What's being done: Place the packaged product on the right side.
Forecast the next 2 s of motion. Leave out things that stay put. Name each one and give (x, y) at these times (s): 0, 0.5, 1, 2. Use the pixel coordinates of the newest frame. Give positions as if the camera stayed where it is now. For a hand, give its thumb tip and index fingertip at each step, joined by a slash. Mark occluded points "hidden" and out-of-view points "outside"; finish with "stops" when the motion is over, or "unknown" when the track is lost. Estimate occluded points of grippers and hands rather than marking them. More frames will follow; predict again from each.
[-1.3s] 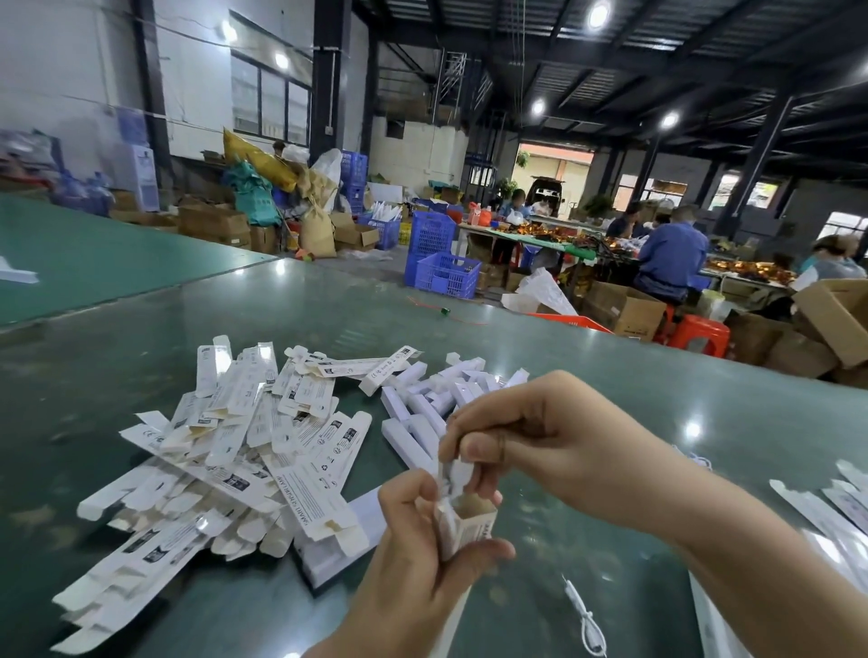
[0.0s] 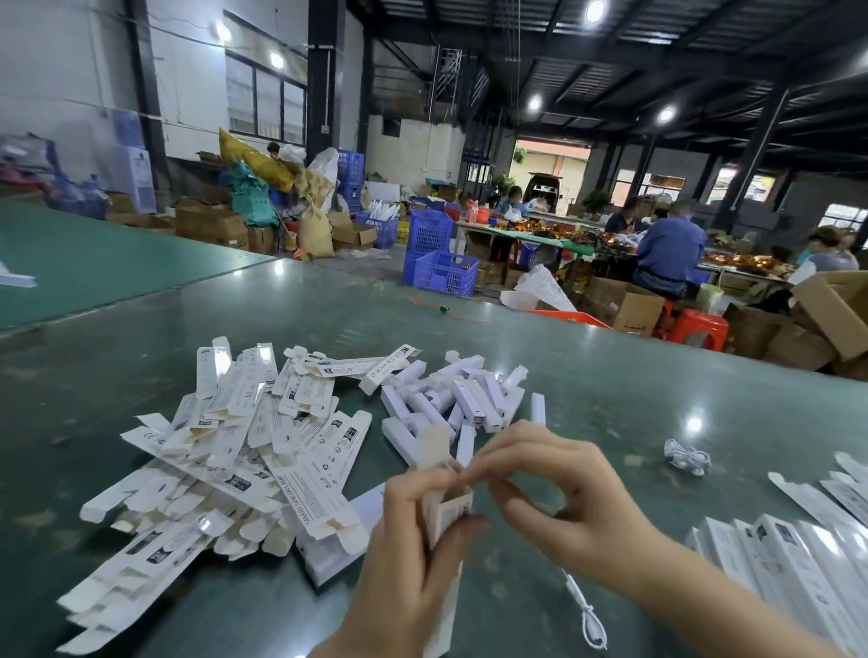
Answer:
long white product box: (442, 556) (447, 540) (445, 547) (478, 544)
left hand: (482, 516)/(457, 471) (485, 511)/(466, 494) (475, 523)/(439, 477) (480, 560)/(446, 483)
right hand: (499, 477)/(457, 475) (462, 446)/(436, 437) (456, 475)/(437, 472) (479, 465)/(465, 437)

